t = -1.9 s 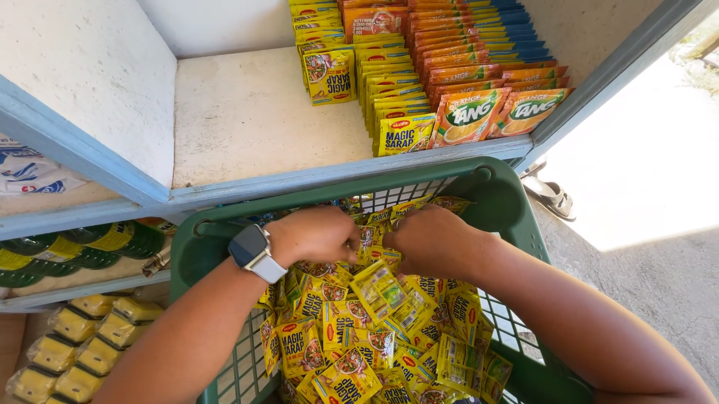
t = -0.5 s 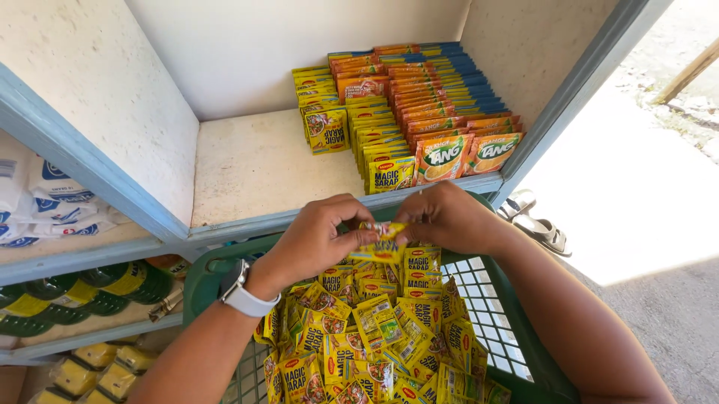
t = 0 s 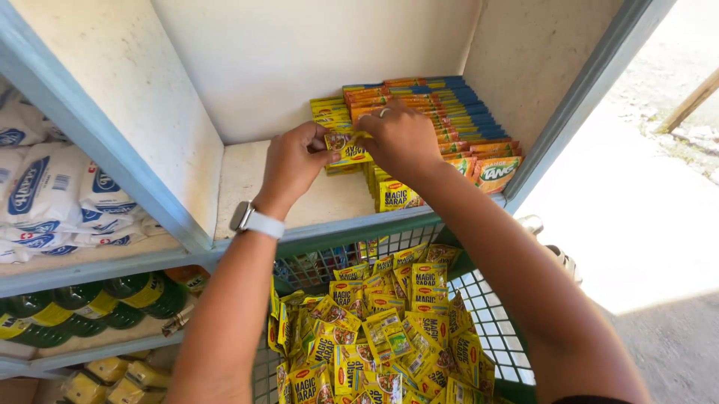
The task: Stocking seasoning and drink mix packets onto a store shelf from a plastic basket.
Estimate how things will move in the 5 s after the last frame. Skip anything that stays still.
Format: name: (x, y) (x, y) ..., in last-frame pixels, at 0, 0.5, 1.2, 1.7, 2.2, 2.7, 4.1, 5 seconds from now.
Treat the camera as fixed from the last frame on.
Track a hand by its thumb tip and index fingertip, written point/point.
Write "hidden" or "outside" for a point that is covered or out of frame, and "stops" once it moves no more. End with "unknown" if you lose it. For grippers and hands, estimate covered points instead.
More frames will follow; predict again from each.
yellow Magic Sarap seasoning packet: hidden hidden hidden hidden hidden hidden (378, 317) (380, 290)
left hand: (337, 153)/(330, 140) (327, 159)/(319, 157) (332, 168)/(323, 163) (325, 175)/(315, 160) (318, 172)/(308, 158) (368, 287)/(369, 277) (374, 315)/(376, 302) (379, 283)/(374, 280)
right hand: (357, 146)/(362, 140) (351, 147)/(355, 140) (354, 147)/(354, 140) (353, 141)/(358, 126) (392, 221)/(400, 218) (417, 313)/(401, 288) (407, 311)/(389, 281) (399, 289)/(400, 285)

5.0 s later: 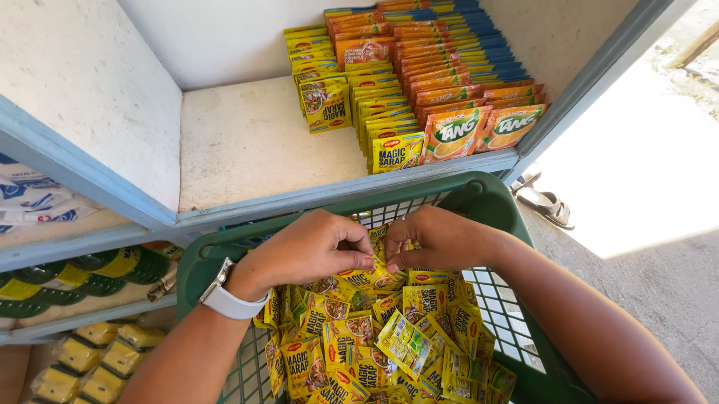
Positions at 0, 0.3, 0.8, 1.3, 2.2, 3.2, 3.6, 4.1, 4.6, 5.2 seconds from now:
yellow Magic Sarap seasoning packet: (373, 273) (368, 262) (361, 179) (316, 93) (324, 111) (317, 107) (317, 110) (328, 110) stops
left hand: (371, 267)/(366, 262) (373, 248)/(364, 246) (348, 188)/(346, 165) (305, 100)/(293, 89) (307, 122)/(296, 110) (315, 130)/(300, 112) (306, 135)/(287, 108) (293, 126)/(277, 87) (350, 276)/(354, 268) (366, 267)/(365, 261)
right hand: (394, 270)/(396, 264) (390, 275)/(392, 264) (385, 191)/(402, 189) (337, 71)/(337, 48) (344, 93)/(347, 85) (339, 111)/(331, 77) (335, 124)/(332, 78) (357, 221)/(375, 215) (403, 286)/(393, 254) (403, 284)/(391, 252)

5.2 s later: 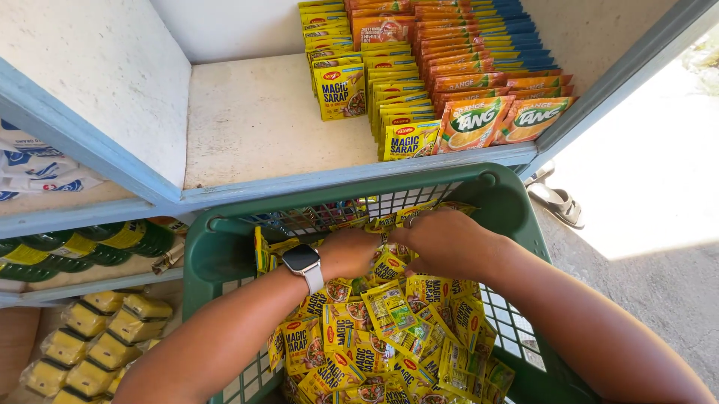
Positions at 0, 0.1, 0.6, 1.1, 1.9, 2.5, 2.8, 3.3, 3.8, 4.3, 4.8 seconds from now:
yellow Magic Sarap seasoning packet: (389, 267) (389, 267) (379, 269) (372, 238) (328, 94) (336, 100) (336, 98) (335, 95) (331, 99) (333, 99) (343, 97)
left hand: (371, 258)/(370, 251) (370, 266)/(372, 256) (358, 269)/(364, 255) (362, 260)/(364, 236) (322, 107)/(311, 83) (324, 113)/(311, 92) (326, 114)/(311, 93) (327, 117)/(313, 95) (328, 117)/(312, 95) (323, 120)/(312, 94) (313, 113)/(305, 89)
right hand: (409, 280)/(398, 246) (409, 281)/(391, 245) (395, 270)/(404, 258) (396, 237)/(404, 226) (345, 94)/(344, 67) (354, 96)/(356, 74) (358, 91)/(357, 65) (355, 104)/(356, 50) (344, 99)/(314, 45) (346, 113)/(316, 47) (339, 203)/(342, 187)

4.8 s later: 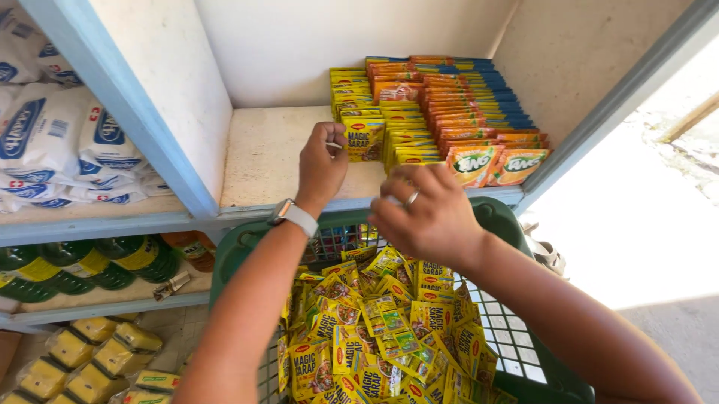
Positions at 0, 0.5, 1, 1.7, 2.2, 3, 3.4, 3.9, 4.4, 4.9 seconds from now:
yellow Magic Sarap seasoning packet: hidden hidden hidden (400, 263) (396, 207) (373, 134) (371, 145) stops
left hand: (343, 150)/(338, 131) (395, 299)/(394, 295) (397, 311)/(396, 299) (387, 268)/(383, 257) (377, 217)/(373, 212) (362, 141)/(353, 139) (359, 153)/(352, 149) (360, 157)/(353, 146) (357, 162)/(348, 145) (356, 151)/(351, 145)
right hand: (372, 217)/(378, 202) (402, 248)/(416, 235) (403, 268)/(409, 251) (401, 275)/(418, 254) (418, 225)/(421, 217) (388, 126)/(390, 126) (387, 136)/(389, 131) (385, 136)/(391, 129) (387, 133)/(393, 120) (395, 229)/(416, 225)

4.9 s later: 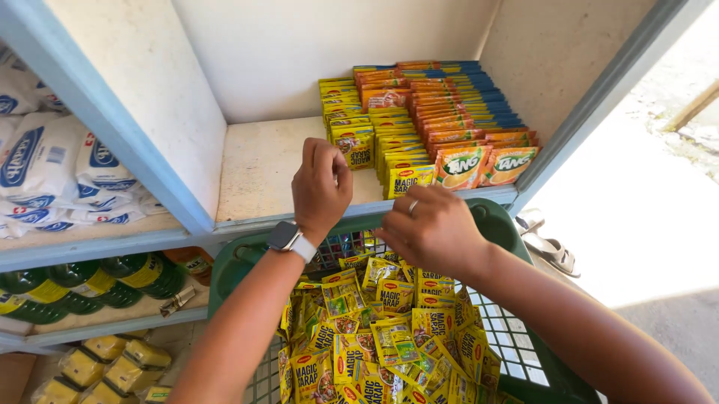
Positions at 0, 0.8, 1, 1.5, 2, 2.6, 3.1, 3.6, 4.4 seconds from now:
yellow Magic Sarap seasoning packet: (394, 296) (394, 296) (397, 294) (399, 282) (397, 223) (360, 152) (352, 155) stops
left hand: (339, 161)/(333, 155) (366, 309)/(375, 300) (362, 310)/(366, 307) (387, 272)/(379, 263) (386, 246)/(380, 224) (340, 159)/(333, 156) (337, 165)/(331, 159) (339, 168)/(329, 158) (339, 168)/(323, 147)
right hand: (377, 235)/(397, 229) (425, 294)/(409, 275) (426, 294)/(406, 273) (414, 301)/(413, 278) (410, 246)/(401, 236) (404, 192)/(406, 173) (368, 153)/(363, 133) (370, 150)/(367, 136) (372, 150)/(371, 134)

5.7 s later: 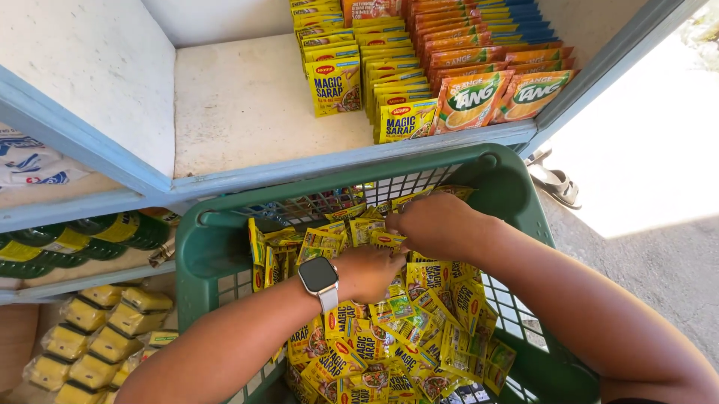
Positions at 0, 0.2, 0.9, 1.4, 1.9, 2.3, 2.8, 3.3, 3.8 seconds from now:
yellow Magic Sarap seasoning packet: hidden hidden hidden hidden (381, 236) (389, 219) (336, 88) stops
left hand: (383, 289)/(399, 250) (384, 310)/(373, 283) (377, 294)/(371, 275) (354, 268)/(362, 250) (361, 256)/(357, 217) (376, 223)/(359, 202) (313, 109)/(305, 105) (313, 110)/(312, 104) (318, 118)/(316, 99)
right hand: (405, 255)/(396, 233) (404, 254)/(396, 232) (411, 250)/(399, 230) (399, 294)/(393, 265) (401, 228)/(399, 221) (413, 204)/(410, 200) (356, 66)/(356, 68) (353, 89)/(354, 77) (351, 84)/(355, 64)

